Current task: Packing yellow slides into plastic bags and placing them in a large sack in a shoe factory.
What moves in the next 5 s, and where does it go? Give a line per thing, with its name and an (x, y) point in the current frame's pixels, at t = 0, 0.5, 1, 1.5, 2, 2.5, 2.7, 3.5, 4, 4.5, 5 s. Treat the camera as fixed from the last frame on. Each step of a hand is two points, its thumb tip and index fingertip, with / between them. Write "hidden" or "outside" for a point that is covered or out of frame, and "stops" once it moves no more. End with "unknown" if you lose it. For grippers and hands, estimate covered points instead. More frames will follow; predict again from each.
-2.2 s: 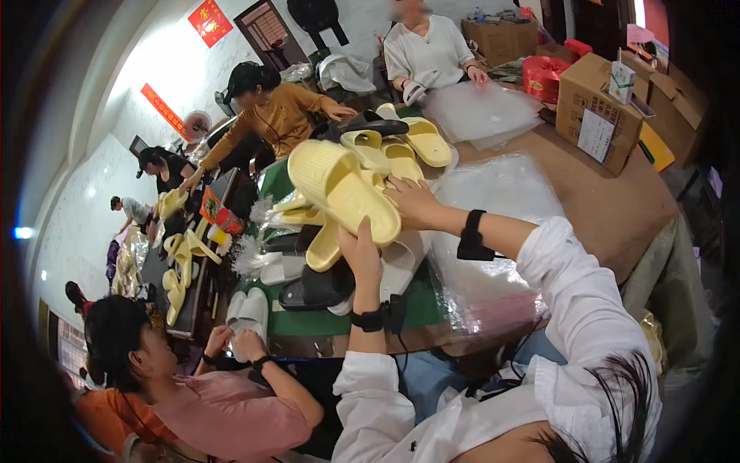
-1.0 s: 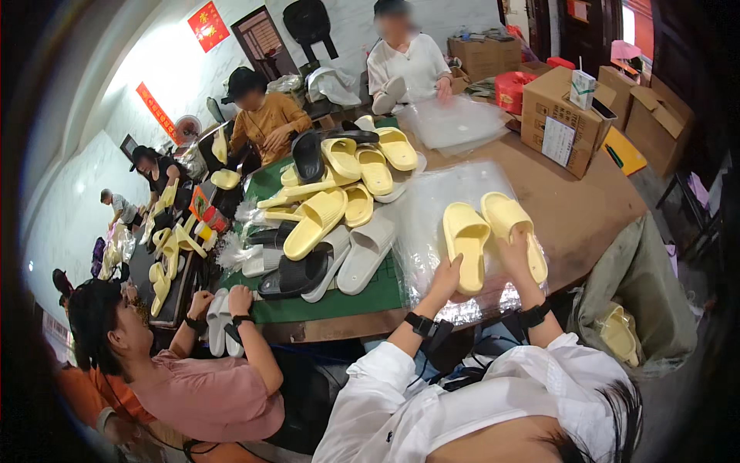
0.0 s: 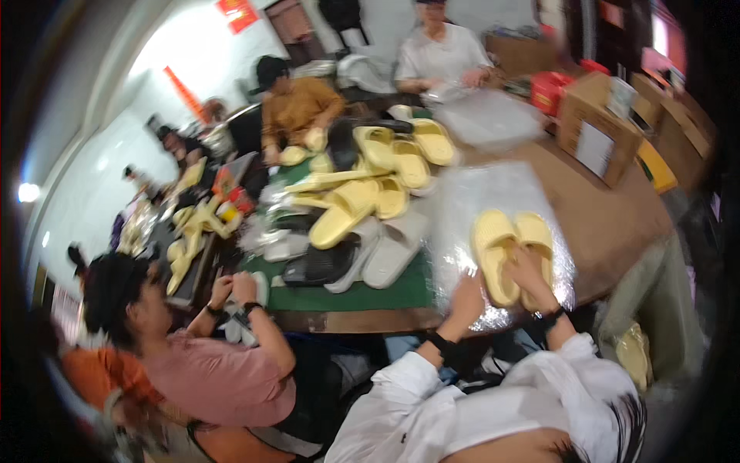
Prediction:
yellow slide sandal: (495, 255) (493, 266) (508, 286) (489, 314) (466, 361) (509, 307) (506, 298) (535, 259) (519, 235) (527, 214) (527, 214)
yellow slide sandal: (535, 255) (546, 245) (555, 255) (533, 258) (514, 294) (556, 266) (557, 267) (542, 274) (535, 245) stops
clear plastic bag: (497, 241) (497, 241) (497, 241) (486, 228) (494, 235) (488, 238) (487, 239) (509, 242) (511, 248) (512, 246) (515, 242)
left hand: (480, 294)/(482, 268) (487, 295)/(491, 275) (495, 298)/(493, 279) (490, 282)/(491, 264) (467, 256)/(467, 246) (485, 265)/(487, 253) (500, 275)/(505, 261) (475, 285)/(468, 258) (474, 298)/(474, 270) stops
right hand: (508, 262)/(511, 244) (513, 264)/(523, 243) (545, 281)/(548, 259) (544, 295)/(539, 268) (538, 328)/(520, 312) (545, 296)/(546, 273) (538, 291)/(542, 272) (508, 284)/(518, 266) (499, 255)/(509, 239) (510, 296)/(516, 285) (496, 298)/(505, 275)

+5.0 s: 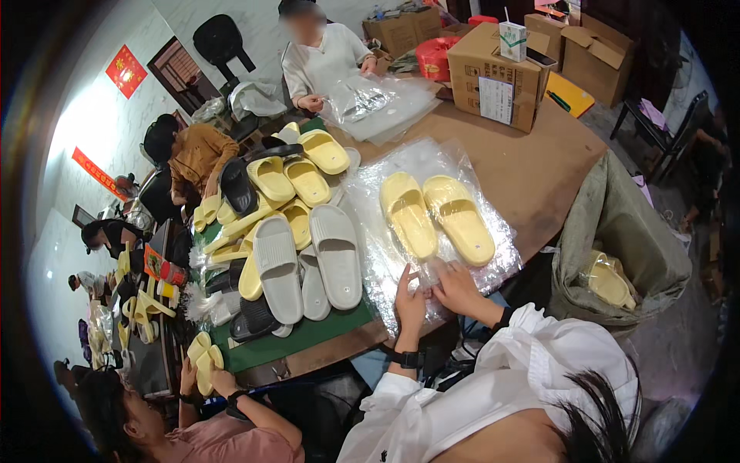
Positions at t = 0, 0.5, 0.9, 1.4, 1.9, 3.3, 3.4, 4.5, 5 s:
yellow slide sandal: (459, 220) (457, 217) (448, 215) (444, 206) stops
left hand: (421, 291)/(409, 265) (422, 289)/(408, 266) (410, 280)/(407, 267) (416, 283)/(413, 270) (425, 286)/(422, 274) (419, 288)/(416, 272) (417, 288)/(416, 272) (430, 292)/(430, 281) (424, 297)/(425, 283)
right hand: (436, 286)/(437, 260) (465, 263)/(467, 248) (459, 269)/(455, 248) (469, 250)/(473, 231) (466, 250)/(470, 247) (440, 299)/(433, 290) (439, 297)/(433, 291) (432, 296)/(435, 290) (427, 298)/(425, 293)

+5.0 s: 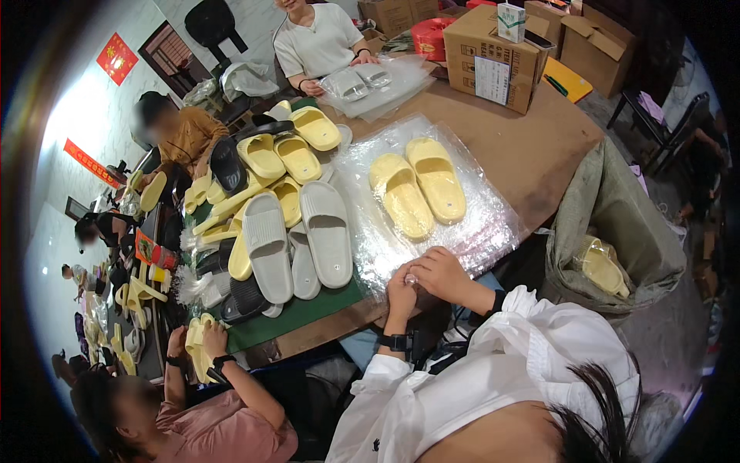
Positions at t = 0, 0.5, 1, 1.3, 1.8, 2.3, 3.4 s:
yellow slide sandal: (401, 196) (401, 196) (401, 196) (401, 196) (397, 201) (410, 207) (410, 213)
yellow slide sandal: (436, 181) (436, 181) (436, 181) (436, 181) (434, 185) (450, 194) (454, 203)
left hand: (414, 277)/(416, 262) (417, 276)/(419, 263) (415, 269)/(419, 262) (412, 266)/(418, 263) (403, 263)/(413, 259) (413, 269)/(397, 256) (417, 267)/(416, 256)
right hand: (418, 278)/(415, 272) (407, 284)/(413, 279) (445, 269)/(437, 255) (494, 231)/(489, 221) (488, 206)/(487, 208) (481, 210)/(484, 210) (464, 231)/(463, 218)

